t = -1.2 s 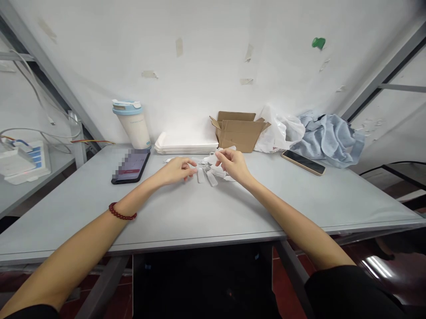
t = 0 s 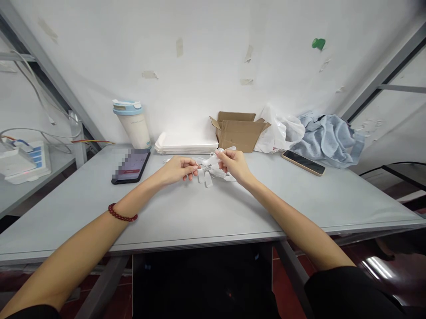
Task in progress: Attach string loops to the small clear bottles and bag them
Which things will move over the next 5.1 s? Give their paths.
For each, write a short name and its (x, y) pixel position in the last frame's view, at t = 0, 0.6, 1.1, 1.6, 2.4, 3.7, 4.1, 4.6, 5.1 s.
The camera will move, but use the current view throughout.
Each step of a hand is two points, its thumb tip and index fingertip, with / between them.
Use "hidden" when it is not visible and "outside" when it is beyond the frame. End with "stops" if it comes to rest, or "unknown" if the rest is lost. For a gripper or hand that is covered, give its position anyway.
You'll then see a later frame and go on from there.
small clear bottle with white cap: (210, 162) (209, 163) (208, 165) (208, 166) (208, 165) (174, 161) (177, 164) (178, 162) hidden
small clear bottle with white cap: (208, 179) (208, 179) (208, 179) (208, 179) (208, 179) (204, 176) (202, 175) (200, 174) (204, 180)
left hand: (200, 168)/(199, 173) (200, 168)/(199, 173) (200, 170)/(198, 176) (200, 173)/(199, 177) (199, 165)/(199, 172) (163, 143)/(162, 148) (166, 164)/(160, 169) (173, 163)/(171, 165) (188, 158)/(187, 164)
right hand: (214, 149)/(222, 163) (213, 152)/(219, 163) (210, 156)/(216, 167) (209, 157)/(215, 168) (212, 153)/(218, 166) (199, 176)/(200, 169) (197, 188)/(195, 180) (202, 180)/(200, 179) (208, 170)/(206, 171)

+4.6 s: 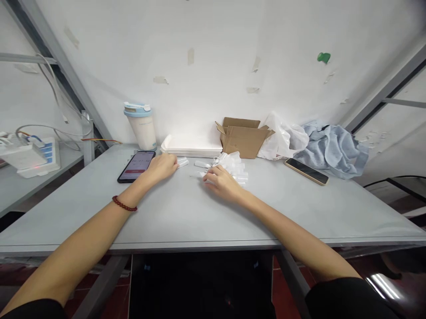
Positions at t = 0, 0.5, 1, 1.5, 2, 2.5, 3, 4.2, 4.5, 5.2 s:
small clear bottle with white cap: (204, 177) (209, 183) stops
left hand: (178, 165)/(175, 167) (192, 160)/(192, 167) (200, 166)/(194, 174) (201, 167)/(198, 175) (201, 167)/(197, 175) (201, 167)/(197, 175) (202, 168)/(197, 175) (206, 171)/(205, 177) (203, 165)/(202, 172) (205, 169)/(202, 175)
right hand: (205, 184)/(203, 182) (211, 174)/(210, 174) stops

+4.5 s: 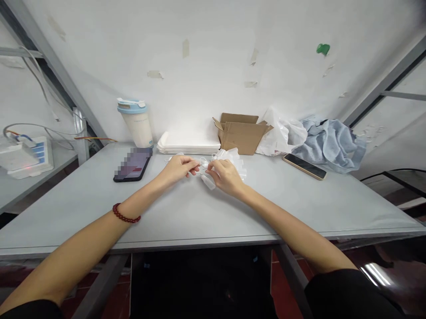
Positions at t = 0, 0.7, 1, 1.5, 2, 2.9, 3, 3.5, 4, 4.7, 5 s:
small clear bottle with white cap: (208, 180) (208, 180) (208, 180) (195, 160) (181, 160) hidden hidden hidden hidden hidden hidden
small clear bottle with white cap: hidden hidden hidden hidden (204, 178) (207, 169) stops
left hand: (201, 162)/(200, 169) (203, 166)/(200, 172) (203, 168)/(200, 174) (183, 155)/(182, 159) (171, 165)/(169, 171) (195, 167)/(194, 172) (195, 168)/(192, 173) (200, 168)/(194, 175) stops
right hand: (208, 170)/(209, 172) (209, 171)/(210, 174) (211, 172)/(210, 175) (204, 175)/(207, 168) (203, 184)/(204, 174) (207, 174)/(205, 169) (208, 173)/(206, 169) (208, 168)/(204, 169) stops

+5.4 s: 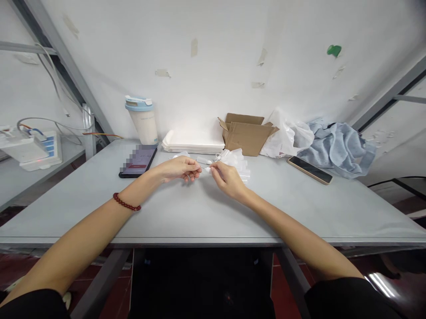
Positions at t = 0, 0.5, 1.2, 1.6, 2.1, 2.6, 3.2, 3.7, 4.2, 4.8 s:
small clear bottle with white cap: (210, 170) (208, 172) (209, 170) (209, 166) (212, 167) (211, 168) (211, 165) (203, 162) (185, 168) (191, 164)
left hand: (205, 169)/(199, 175) (205, 170)/(200, 177) (208, 169)/(206, 174) (205, 161)/(205, 168) (206, 164)/(205, 169) (207, 167)/(206, 173) (203, 160)/(201, 166) (195, 159)/(193, 163) (171, 158)/(170, 163) (184, 166)/(182, 164)
right hand: (212, 169)/(209, 172) (211, 171)/(210, 174) (211, 173)/(209, 171) (210, 168)/(210, 166) (212, 169)/(212, 169) (212, 172)/(212, 172) (211, 170)/(210, 168) (210, 172)/(209, 165) (215, 174)/(208, 171) (203, 177)/(205, 168)

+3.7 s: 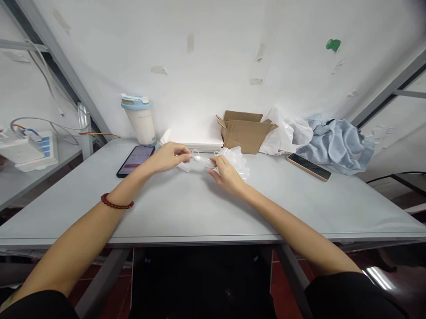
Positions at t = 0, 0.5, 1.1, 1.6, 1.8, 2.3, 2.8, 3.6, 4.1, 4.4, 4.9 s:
small clear bottle with white cap: (202, 160) (184, 167) (189, 163) (189, 163) (189, 163) hidden hidden hidden hidden hidden hidden
small clear bottle with white cap: hidden (201, 159) (201, 159) (201, 159) (201, 159) (209, 162) (213, 166) stops
left hand: (193, 157)/(191, 162) (169, 157)/(168, 162) (182, 165)/(181, 163) (185, 164)/(183, 158) (186, 165)/(185, 159) (192, 163)/(190, 158) (200, 173)/(205, 169) (210, 172)/(209, 159) (204, 155)/(202, 159) (207, 162)/(207, 166) (207, 163)/(208, 166)
right hand: (209, 171)/(207, 163) (214, 173)/(207, 169) (201, 176)/(204, 167) (199, 176)/(206, 168) (199, 176)/(206, 168) (207, 163)/(207, 160) (219, 161)/(210, 159) (207, 165)/(205, 167) (213, 160)/(214, 172) stops

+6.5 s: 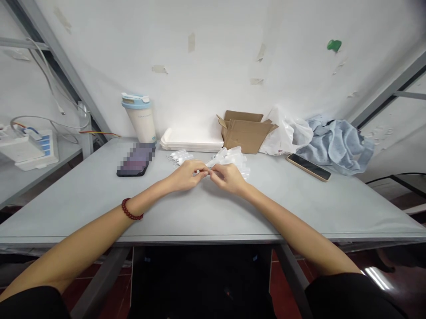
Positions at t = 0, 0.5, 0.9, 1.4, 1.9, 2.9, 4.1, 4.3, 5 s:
small clear bottle with white cap: (212, 165) (211, 163) (210, 164) (210, 168) (211, 168) (211, 166) (186, 163) stops
left hand: (208, 173)/(211, 177) (208, 167)/(206, 172) (202, 160)/(201, 164) (204, 167)/(201, 172) (205, 168)/(204, 170) (206, 166)/(205, 171) (174, 158)/(169, 162) unknown
right hand: (210, 173)/(212, 177) (210, 169)/(211, 171) (210, 169)/(215, 171) (211, 175)/(214, 174) (211, 173)/(215, 172) (214, 174)/(217, 172) (215, 168)/(209, 164) (216, 168)/(211, 164) (219, 164)/(210, 158)

